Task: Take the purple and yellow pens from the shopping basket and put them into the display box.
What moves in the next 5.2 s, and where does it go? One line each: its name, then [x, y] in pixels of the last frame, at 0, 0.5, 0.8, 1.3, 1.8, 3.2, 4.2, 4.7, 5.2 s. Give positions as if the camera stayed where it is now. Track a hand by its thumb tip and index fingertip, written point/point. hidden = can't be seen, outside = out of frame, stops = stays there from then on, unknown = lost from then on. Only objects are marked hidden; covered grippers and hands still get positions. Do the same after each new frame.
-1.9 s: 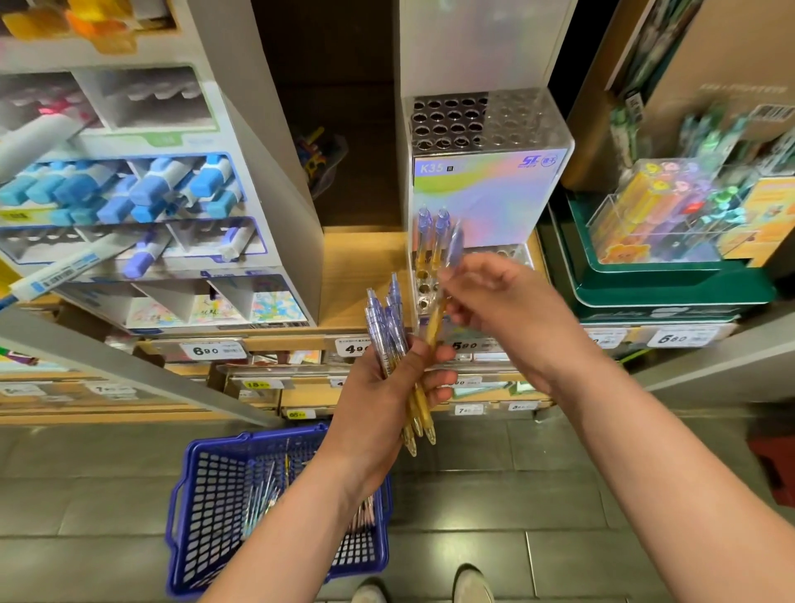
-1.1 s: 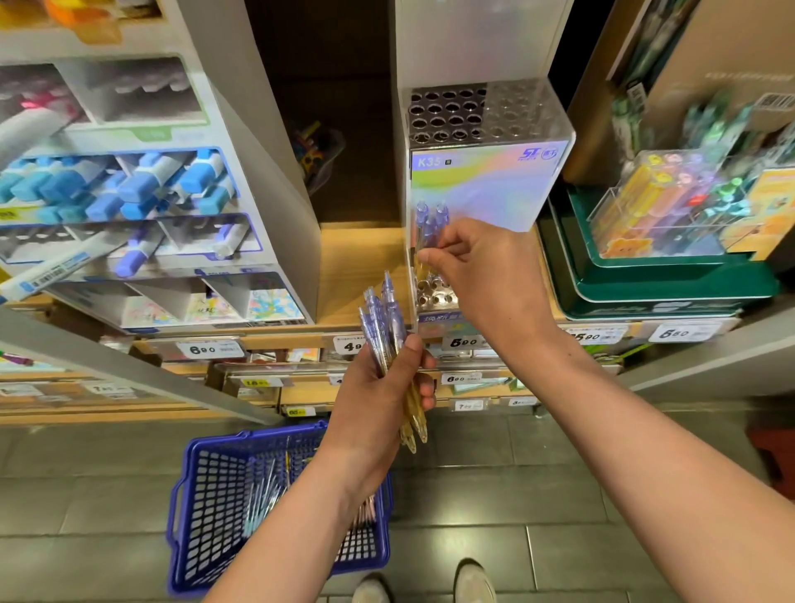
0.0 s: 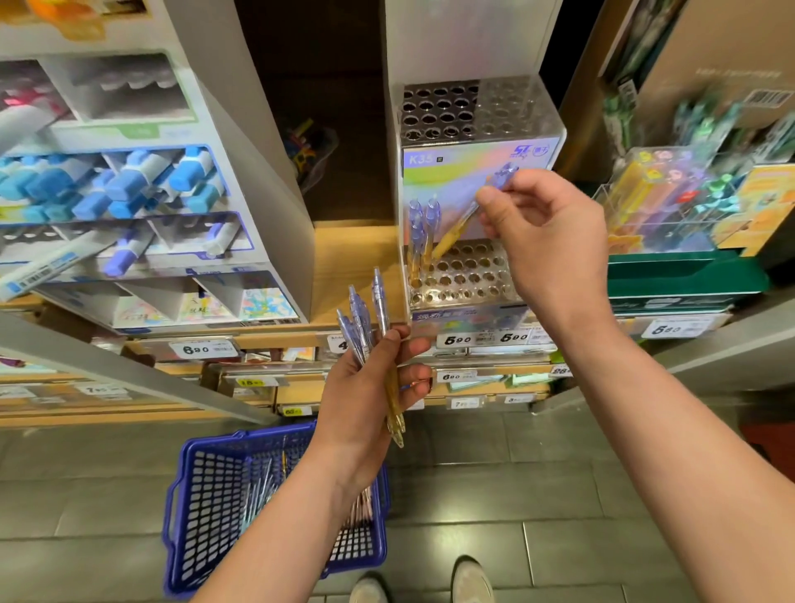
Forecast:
bunch of purple and yellow pens: [379, 361] [378, 360] [377, 363] [381, 365] [383, 363] [373, 372] [374, 369] [376, 378] [382, 375]
purple and yellow pen: [472, 214] [445, 221] [441, 222] [429, 252] [429, 249] hidden hidden hidden hidden
purple and yellow pen: hidden hidden hidden hidden [397, 351] [422, 255] [416, 261] hidden hidden
purple and yellow pen: hidden hidden hidden hidden hidden hidden [406, 348] [485, 236] [436, 254]
left hand: [398, 332]/[415, 329] [396, 332]/[414, 328] [397, 336]/[416, 333] [401, 337]/[427, 336] [408, 335]/[427, 333] [395, 334]/[419, 340] [421, 349]/[414, 346] [385, 342]/[403, 344] [386, 344]/[411, 340]
right hand: [477, 195]/[483, 198] [452, 193]/[465, 212] [444, 192]/[465, 214] [426, 237]/[442, 240] [409, 289]/[418, 308] [438, 237]/[431, 229] [387, 313]/[390, 324] [500, 213]/[508, 202] [446, 239]/[449, 222]

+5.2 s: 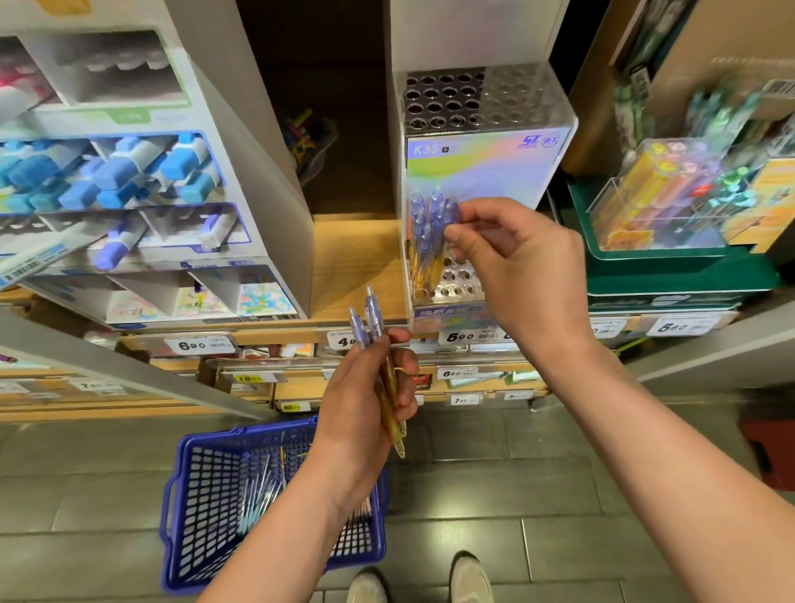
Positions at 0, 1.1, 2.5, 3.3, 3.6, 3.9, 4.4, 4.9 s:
purple and yellow pen: hidden [437, 292] [426, 267] hidden hidden hidden hidden hidden
purple and yellow pen: hidden [380, 386] [403, 378] [489, 254] [463, 242] [441, 265] [441, 268] hidden
left hand: [387, 341]/[413, 337] [399, 341]/[422, 335] [393, 339]/[424, 341] [429, 356]/[438, 354] [429, 357]/[443, 356] [422, 358]/[435, 360] [411, 362]/[422, 360] [339, 395]/[360, 395]
right hand: [450, 233]/[453, 215] [446, 258]/[446, 246] [429, 285]/[441, 281] [500, 239]/[515, 233] [477, 224]/[487, 219] [449, 269]/[452, 259] [448, 285]/[447, 272] [381, 389]/[370, 375]

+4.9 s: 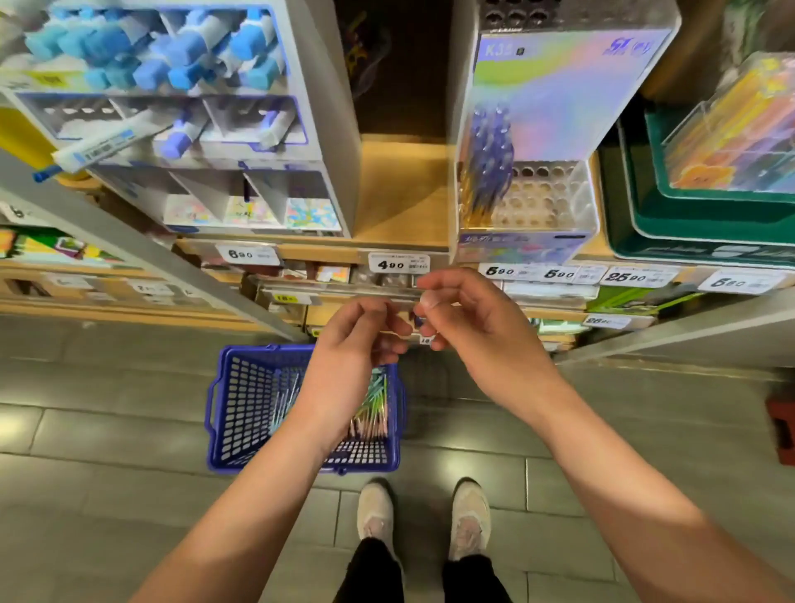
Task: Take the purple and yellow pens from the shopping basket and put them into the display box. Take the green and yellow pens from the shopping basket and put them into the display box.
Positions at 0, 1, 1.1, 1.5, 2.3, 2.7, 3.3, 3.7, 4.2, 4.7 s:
left hand: [378, 309]/[398, 311] [295, 412]/[303, 415] [312, 412]/[319, 415] [331, 405]/[334, 410] [326, 394]/[330, 396] [328, 384]/[330, 389] [323, 391]/[327, 393] [321, 380]/[330, 385] [322, 393]/[323, 393] [321, 384]/[327, 386]
right hand: [425, 298]/[414, 287] [323, 423]/[326, 419] [335, 427]/[338, 421] [358, 412]/[361, 414] [358, 393]/[364, 391] [325, 411]/[330, 409] [361, 405]/[356, 403] [323, 392]/[326, 390] [368, 411]/[355, 402] [324, 390]/[325, 391]

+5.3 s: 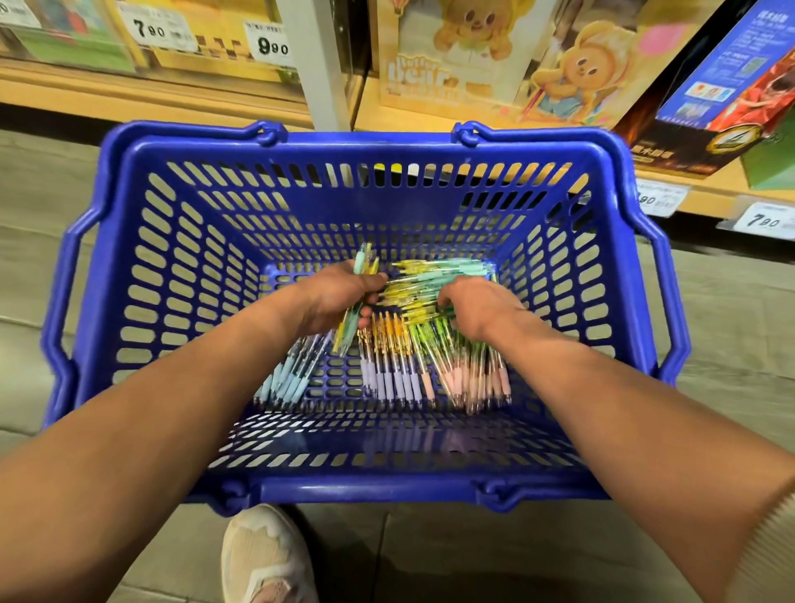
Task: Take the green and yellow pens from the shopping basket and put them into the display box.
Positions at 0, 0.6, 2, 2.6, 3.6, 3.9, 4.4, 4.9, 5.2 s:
bunch of green and yellow pens: [356, 298] [358, 302] [364, 299] [339, 306] [336, 295] [342, 302] [342, 302] [351, 298] [345, 298]
green and yellow pen: hidden hidden hidden hidden hidden [401, 282] [355, 304] hidden hidden
left hand: [385, 281]/[381, 286] [380, 288]/[380, 296] [387, 291]/[388, 296] [355, 282]/[366, 286] [355, 277]/[360, 280] [357, 284]/[364, 287] [360, 281]/[366, 289] [373, 287]/[371, 290] [364, 286]/[364, 285]
right hand: [461, 316]/[440, 300] [466, 319]/[447, 308] [466, 310]/[443, 299] [379, 293]/[381, 299] [464, 304]/[446, 290] [421, 317]/[422, 317] [380, 337]/[379, 322] [446, 306]/[429, 297] [438, 296]/[425, 297]

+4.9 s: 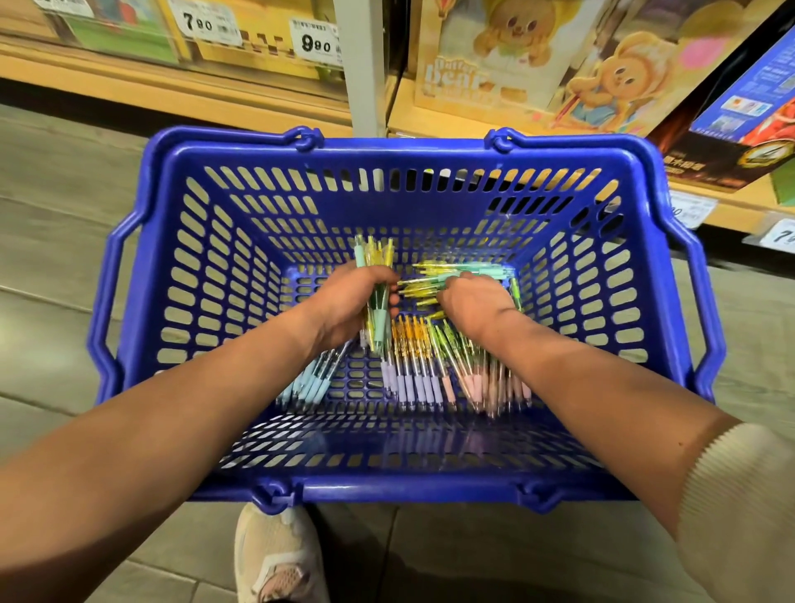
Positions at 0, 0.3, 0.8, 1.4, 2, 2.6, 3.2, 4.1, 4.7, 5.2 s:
bunch of green and yellow pens: [376, 293] [369, 293] [391, 297] [374, 296] [374, 296] [368, 301] [371, 300] [363, 303] [375, 323] hidden
left hand: [399, 283]/[396, 286] [389, 282]/[389, 281] [410, 279]/[414, 288] [408, 285]/[405, 294] [408, 283]/[403, 288] [395, 286]/[393, 292] [407, 285]/[398, 302] [381, 296]/[387, 300] [479, 283]/[485, 282] unknown
right hand: [466, 307]/[449, 297] [459, 296]/[446, 297] [409, 286]/[406, 286] [482, 298]/[465, 280] [465, 296]/[475, 285] [448, 291]/[459, 298] [383, 322]/[383, 322] [430, 299]/[419, 295] [579, 292]/[518, 266] unknown

